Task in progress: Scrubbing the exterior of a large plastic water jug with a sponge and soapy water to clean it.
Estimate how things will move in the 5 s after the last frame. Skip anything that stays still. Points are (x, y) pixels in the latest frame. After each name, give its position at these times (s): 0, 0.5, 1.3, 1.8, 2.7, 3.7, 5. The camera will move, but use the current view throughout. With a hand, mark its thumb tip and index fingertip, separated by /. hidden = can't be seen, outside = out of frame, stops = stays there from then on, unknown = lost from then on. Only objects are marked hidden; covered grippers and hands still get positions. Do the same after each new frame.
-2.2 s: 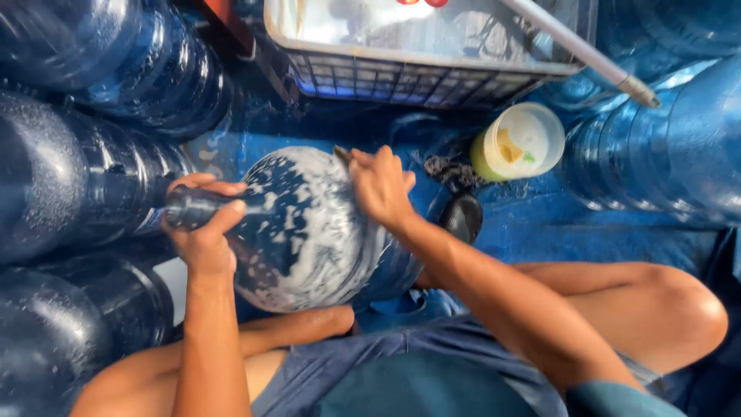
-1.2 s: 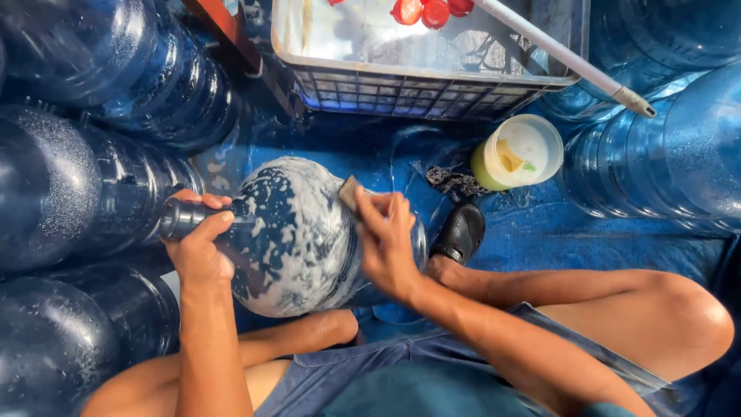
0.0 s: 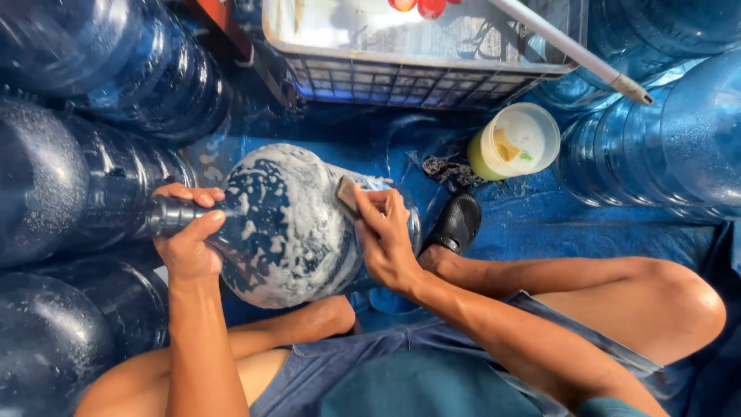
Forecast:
large soapy blue water jug: (304, 227) (301, 223) (309, 224) (307, 217) (301, 229) (313, 235) (323, 229)
small gray-brown sponge: (348, 195) (364, 195) (510, 140) (389, 203) (367, 181) (381, 183) (368, 171)
left hand: (228, 216)/(185, 200) (215, 210)/(173, 198) (215, 223)/(181, 205) (218, 205)/(179, 206) (218, 218)/(177, 207) (213, 201)/(177, 198) (232, 186)/(195, 187)
right hand: (359, 222)/(350, 185) (371, 221)/(367, 190) (514, 152)/(514, 148) (390, 222)/(394, 212) (376, 201)/(369, 175) (391, 201)/(385, 176) (374, 186)/(368, 171)

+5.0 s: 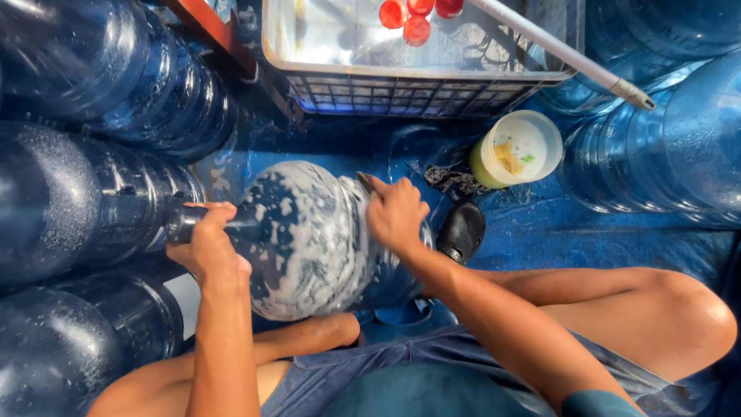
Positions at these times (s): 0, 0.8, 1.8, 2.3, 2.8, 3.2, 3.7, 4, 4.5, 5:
small gray-brown sponge: (367, 183) (363, 191) (364, 209) (384, 203) (347, 188) (379, 198) (376, 214) (377, 241) (379, 197) (382, 201)
left hand: (233, 202)/(197, 204) (230, 211)/(196, 209) (227, 228)/(198, 217) (222, 221)/(195, 225) (229, 224)/(201, 221) (225, 219)/(196, 220) (221, 214)/(186, 223) (221, 213)/(183, 223) (235, 209)/(193, 210) (233, 206)/(187, 209)
right hand: (373, 198)/(367, 183) (379, 213)/(362, 187) (381, 242)/(362, 216) (390, 226)/(386, 198) (359, 194)/(349, 182) (393, 221)/(381, 194) (394, 237)/(376, 215) (392, 264)/(378, 240) (382, 211)/(382, 193) (391, 223)/(387, 197)

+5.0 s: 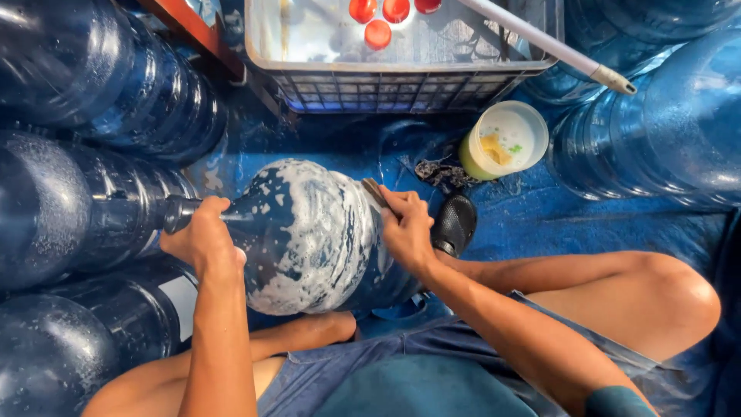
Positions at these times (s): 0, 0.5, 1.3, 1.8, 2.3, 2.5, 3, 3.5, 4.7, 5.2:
large soapy blue water jug: (320, 239) (318, 240) (322, 230) (319, 227) (308, 232) (311, 234) (310, 236) (311, 234) (316, 228) (316, 214)
small gray-brown sponge: (374, 192) (365, 232) (503, 144) (376, 206) (353, 178) (369, 221) (359, 193) (364, 222) (359, 222) (388, 184)
left hand: (227, 201)/(181, 206) (213, 204)/(168, 227) (244, 222)/(216, 205) (219, 204)/(192, 205) (207, 216)/(180, 216) (212, 218)/(184, 216) (213, 217)/(185, 212) (203, 205)/(169, 217) (213, 185)/(161, 209) (234, 187)/(208, 178)
right hand: (384, 213)/(379, 188) (381, 249)/(365, 233) (500, 149)/(509, 150) (373, 229)/(380, 197) (355, 199)/(352, 169) (373, 244)/(367, 214) (373, 216)/(357, 191) (372, 248)/(365, 220) (373, 240)/(359, 222) (396, 206)/(388, 180)

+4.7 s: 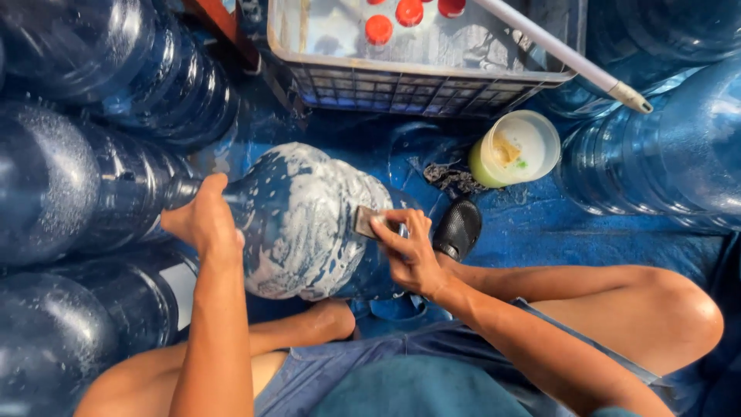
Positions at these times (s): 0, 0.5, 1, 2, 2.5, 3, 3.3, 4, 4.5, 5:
small gray-brown sponge: (367, 221) (397, 185) (387, 216) (379, 180) (367, 212) (389, 189) (380, 185) (372, 184) (343, 231) (375, 207)
left hand: (220, 176)/(166, 197) (244, 179)/(218, 168) (226, 210)/(197, 199) (226, 202)/(202, 202) (229, 198)/(204, 191) (238, 205)/(214, 192) (224, 196)/(202, 192) (217, 189)/(187, 203) (213, 191)/(187, 200) (213, 203)/(189, 217)
right hand: (380, 240)/(367, 222) (404, 208)/(398, 180) (388, 241)/(390, 210) (388, 204)/(386, 174) (386, 230)/(366, 207) (404, 209)/(392, 182) (394, 215)/(384, 183) (389, 213)/(374, 186) (375, 248)/(341, 228) (365, 223)/(374, 197)

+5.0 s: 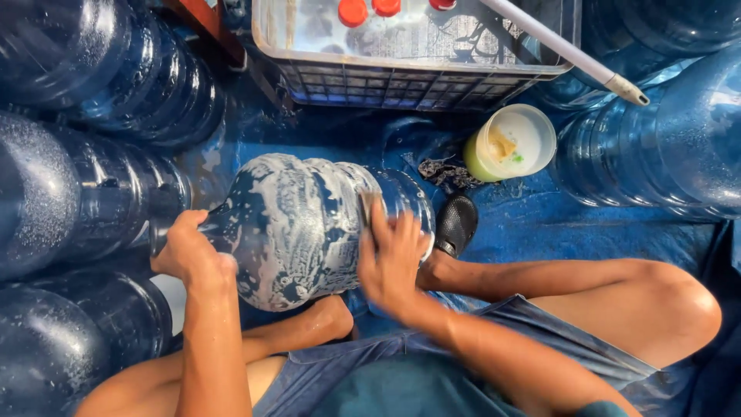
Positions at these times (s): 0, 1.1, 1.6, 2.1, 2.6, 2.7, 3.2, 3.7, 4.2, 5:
large soapy blue water jug: (315, 232) (311, 233) (309, 226) (302, 208) (301, 196) (300, 194) (301, 199) (300, 199) (302, 208) (307, 222)
small gray-brown sponge: (370, 210) (369, 171) (519, 142) (470, 149) (398, 176) (378, 197) (385, 203) (383, 187) (400, 165) (392, 184)
left hand: (202, 208)/(177, 223) (201, 218)/(184, 227) (188, 236)/(167, 230) (180, 201)/(159, 220) (181, 189)/(180, 206) (179, 187)/(178, 205) (183, 199)/(181, 213) (180, 201)/(180, 211) (188, 196)/(173, 212) (194, 205)/(170, 205)
right hand: (361, 226)/(369, 199) (373, 183)/(370, 170) (522, 172)/(515, 138) (477, 177)/(478, 149) (402, 202)/(396, 171) (383, 219)/(377, 194) (382, 226)/(381, 200) (383, 212)/(373, 185) (407, 190)/(399, 168) (410, 205)/(391, 184)

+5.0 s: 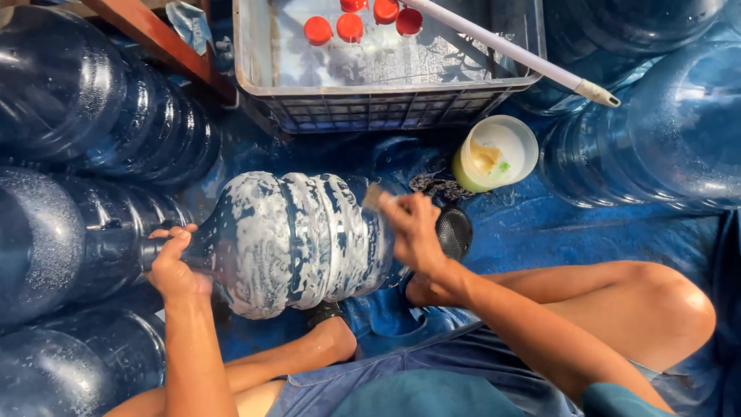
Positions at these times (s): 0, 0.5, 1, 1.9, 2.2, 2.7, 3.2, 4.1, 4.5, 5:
large soapy blue water jug: (299, 242) (302, 243) (313, 245) (294, 259) (290, 263) (288, 266) (289, 255) (283, 255) (288, 258) (283, 249)
small gray-brown sponge: (375, 198) (372, 239) (369, 180) (365, 220) (363, 226) (350, 243) (363, 199) (348, 236) (357, 256) (346, 185)
left hand: (189, 235)/(166, 236) (194, 235)/(168, 232) (226, 230)/(193, 227) (188, 226)/(155, 236) (174, 240)/(149, 250) (185, 239)/(160, 257) (182, 253)/(155, 241) (173, 231)/(144, 230) (174, 240)/(148, 232) (175, 240)/(143, 235)
right hand: (395, 217)/(374, 198) (374, 267)/(370, 235) (375, 189)/(371, 182) (388, 240)/(366, 215) (385, 248)/(364, 223) (380, 263)/(354, 239) (370, 219)/(366, 200) (375, 258)/(350, 233) (365, 292)/(360, 256) (357, 194)/(353, 196)

